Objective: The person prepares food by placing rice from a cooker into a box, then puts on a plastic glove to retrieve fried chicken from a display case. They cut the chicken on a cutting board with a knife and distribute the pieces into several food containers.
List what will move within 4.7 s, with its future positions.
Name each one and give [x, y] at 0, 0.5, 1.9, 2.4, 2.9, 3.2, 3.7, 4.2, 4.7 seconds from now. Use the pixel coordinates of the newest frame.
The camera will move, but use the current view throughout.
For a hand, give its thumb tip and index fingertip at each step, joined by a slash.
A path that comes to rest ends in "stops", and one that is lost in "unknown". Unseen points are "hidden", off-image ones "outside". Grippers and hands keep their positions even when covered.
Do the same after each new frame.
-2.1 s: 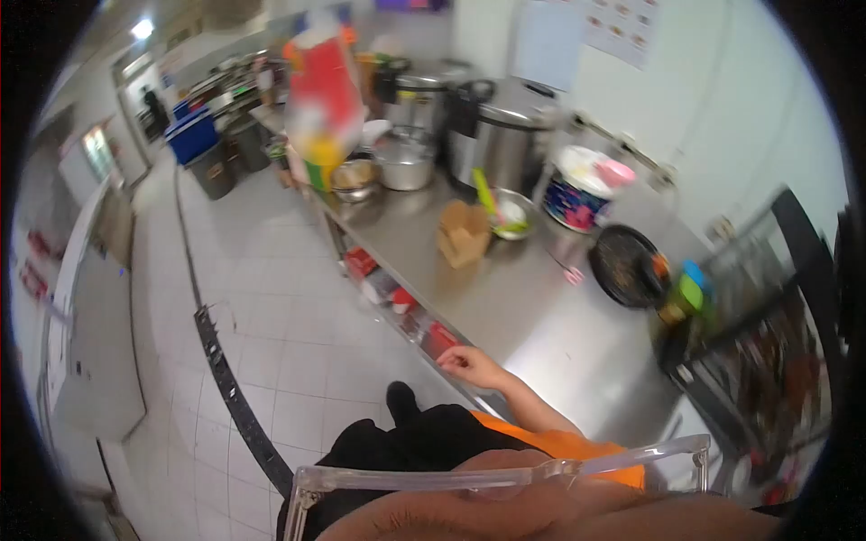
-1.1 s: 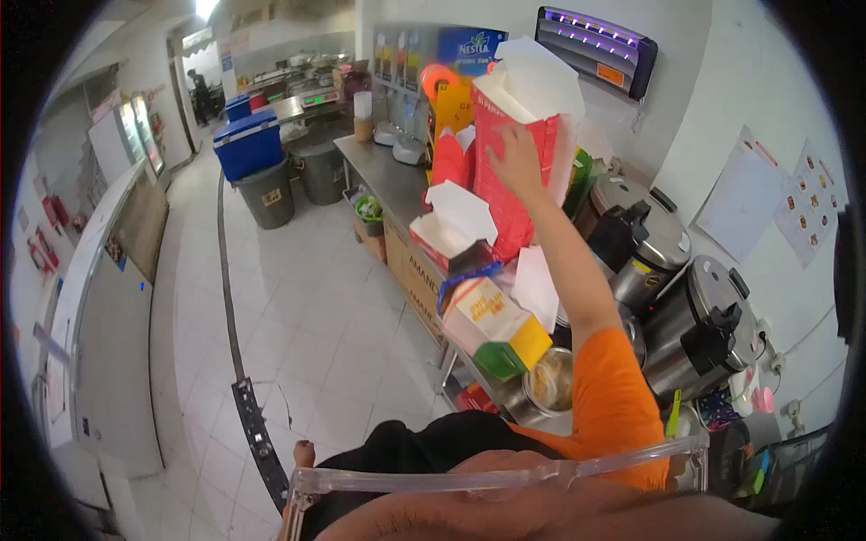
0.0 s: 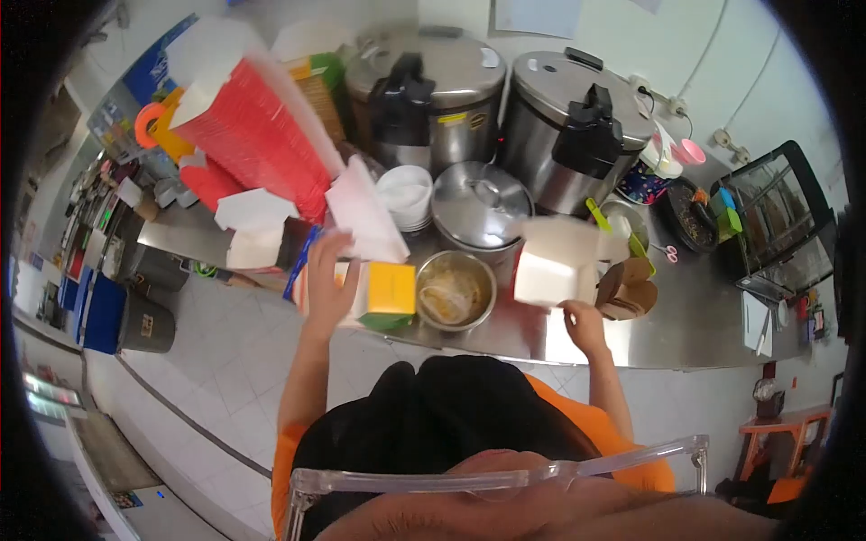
red and white takeout box: [555, 268] [567, 256] [554, 247] [554, 247] [545, 265] [569, 269] [680, 347] [724, 310] [722, 320]
steel rice cooker lid: [426, 68] [438, 68] [434, 13] [445, 63] [445, 74] stops
paper-wrapped rice ball: hidden hidden [421, 92] [553, 236] [538, 273] [572, 279] [688, 366] hidden hidden
left hand: [352, 259]/[347, 242] [394, 76]/[384, 60] outside [410, 69]/[401, 44] [458, 173]/[464, 141] [581, 304]/[588, 282] [659, 325]/[660, 320] [514, 396]/[511, 393] [326, 253]/[314, 250]
right hand: [569, 314]/[562, 308] [579, 295]/[575, 292] [426, 92]/[414, 87] [548, 236]/[562, 235] [575, 280]/[581, 278] [624, 303]/[621, 300] [702, 383]/[701, 378] [715, 339]/[722, 339] [581, 319]/[583, 313]

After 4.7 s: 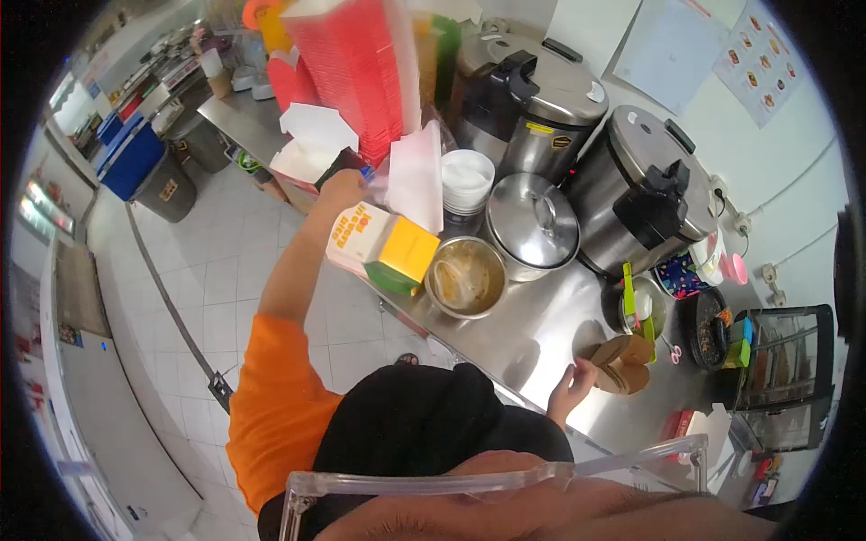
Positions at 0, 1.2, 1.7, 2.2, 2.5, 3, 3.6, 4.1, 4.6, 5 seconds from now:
left hand: [368, 193]/[359, 186] [630, 453]/[653, 420] [637, 533]/[660, 513] [687, 529]/[690, 527] [685, 540]/[689, 539] outside outside outside outside [699, 538]/[697, 537]
right hand: [571, 368]/[576, 363] [569, 511]/[567, 503] outside/[641, 540] outside outside outside outside outside outside outside/[684, 536]

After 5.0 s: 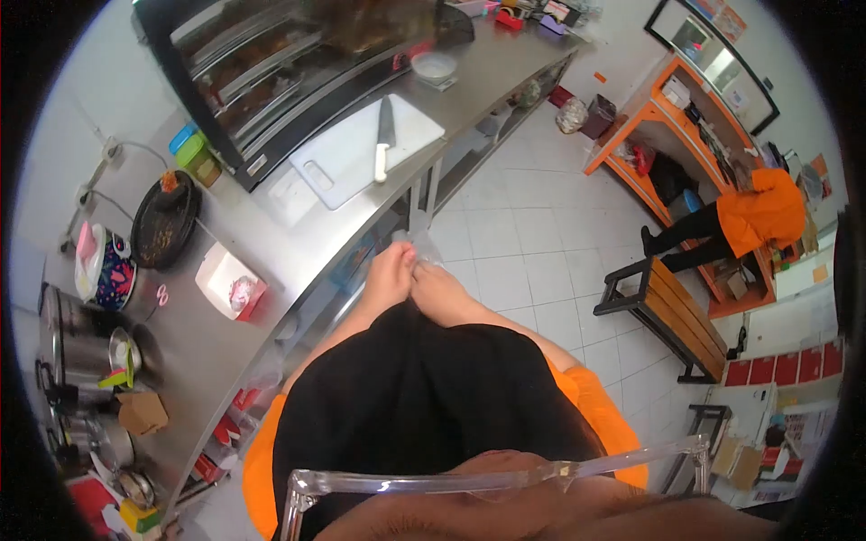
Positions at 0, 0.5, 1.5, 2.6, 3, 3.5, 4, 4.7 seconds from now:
red and white takeout box: [231, 283] [231, 283] [231, 283] [231, 283] [231, 283] [231, 283] [231, 283] [281, 211]
paper-wrapped rice ball: [244, 293] [244, 293] [244, 293] [244, 293] [244, 293] [244, 293] [244, 293] [305, 215]
sliding glass door: hidden [269, 70] [269, 70] [269, 70] [269, 70] [269, 70] [254, 59] outside
left hand: [410, 252]/[409, 252] [381, 264]/[365, 251] [297, 237]/[292, 229] [275, 194]/[268, 187] [289, 177]/[281, 171] [290, 165]/[287, 166] [195, 272]/[178, 274] [284, 264]/[277, 266]
right hand: [414, 292]/[403, 279] [378, 202]/[371, 202] [292, 223]/[282, 207] [254, 200]/[243, 193] [282, 139]/[268, 145] [271, 151]/[268, 134] [220, 101]/[218, 77] [278, 88]/[276, 80]

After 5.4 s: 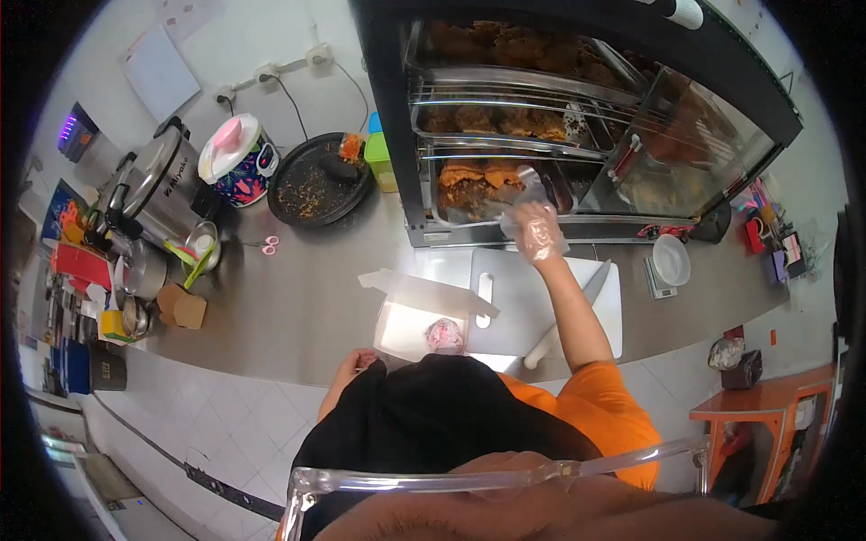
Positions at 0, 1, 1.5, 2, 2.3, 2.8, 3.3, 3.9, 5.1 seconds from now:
red and white takeout box: [424, 322] [420, 329] [410, 321] [407, 335] [417, 334] [410, 334] [410, 334] [424, 355] [675, 302]
paper-wrapped rice ball: [444, 337] [444, 337] [445, 347] [409, 347] [409, 347] [419, 346] [403, 342] [406, 351] [649, 307]
small fried chicken piece: [528, 179] [524, 193] [465, 328] [424, 333] [433, 335] [430, 323] [429, 347] [434, 355] [675, 311]
left hand: [375, 363]/[372, 353] [383, 354]/[376, 345] [449, 363]/[450, 329] [395, 357]/[382, 332] [389, 359]/[374, 344] [418, 361]/[420, 331] [400, 339]/[407, 323] [385, 353]/[389, 346] [532, 264]/[530, 262]
right hand: [519, 229]/[509, 213] [511, 213]/[530, 186] [475, 324]/[466, 309] [423, 334]/[431, 326] [463, 332]/[470, 325] [438, 342]/[441, 334] [454, 342]/[464, 332] [478, 351]/[484, 355] [693, 300]/[705, 287]

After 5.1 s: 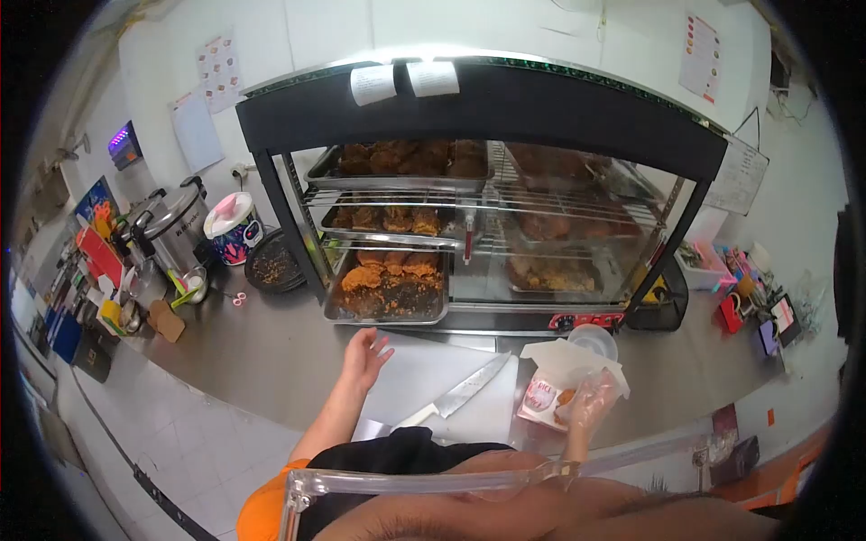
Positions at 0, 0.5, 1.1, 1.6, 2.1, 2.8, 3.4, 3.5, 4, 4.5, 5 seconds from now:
metal tray of fried chicken: [390, 287] [389, 287] [393, 271] stops
white cutting board: [440, 392] [440, 392] [440, 392] [440, 392] [440, 392] [440, 392] [439, 390] [439, 390] [391, 381] [374, 387] [374, 387]
left hand: [371, 330]/[374, 330] [371, 323]/[371, 320] [390, 307]/[376, 296] [487, 409]/[488, 396] [433, 410]/[434, 404] [408, 434]/[412, 428] [365, 386]/[360, 369] [362, 386]/[358, 370] [332, 391]/[325, 373] [300, 393]/[290, 378] [275, 435]/[267, 425]
right hand: [587, 386]/[606, 371] [589, 387]/[608, 369] [578, 378]/[584, 362] [517, 344]/[510, 315] [461, 330]/[456, 299] [471, 337]/[465, 305] [419, 429]/[431, 408] [420, 429]/[426, 408] [430, 427]/[438, 423] [378, 268]/[386, 252] [379, 137]/[392, 121]

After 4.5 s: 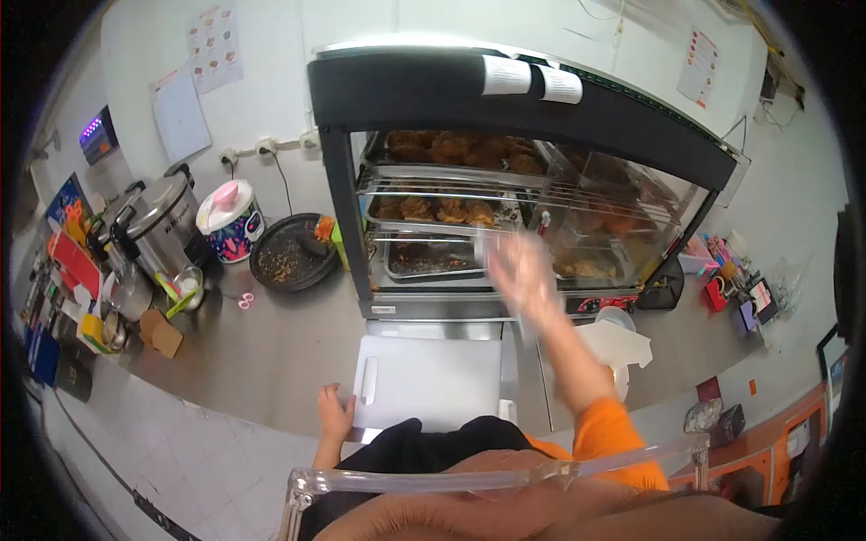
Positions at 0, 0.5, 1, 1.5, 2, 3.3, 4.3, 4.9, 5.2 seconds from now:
flat breaded chicken cutlet: hidden [447, 148] [460, 237] [447, 389] stops
white-handled knife: [509, 379] [509, 379] [509, 379] [509, 379] [518, 388] [464, 399] [457, 412] [482, 392] [483, 393]
left hand: [350, 401]/[336, 387] [327, 452]/[318, 443] [338, 420]/[331, 410] [359, 412]/[356, 402] [395, 389]/[395, 379] [462, 361]/[463, 344] [450, 368]/[449, 352] [473, 348]/[470, 333] [480, 352]/[479, 339]
right hand: [488, 264]/[491, 248] [446, 125]/[456, 109] [487, 235]/[474, 230] [463, 384]/[466, 370] [516, 408]/[526, 399] [485, 416]/[490, 418] [483, 428]/[489, 430] [507, 408]/[509, 409] [508, 413]/[509, 414]

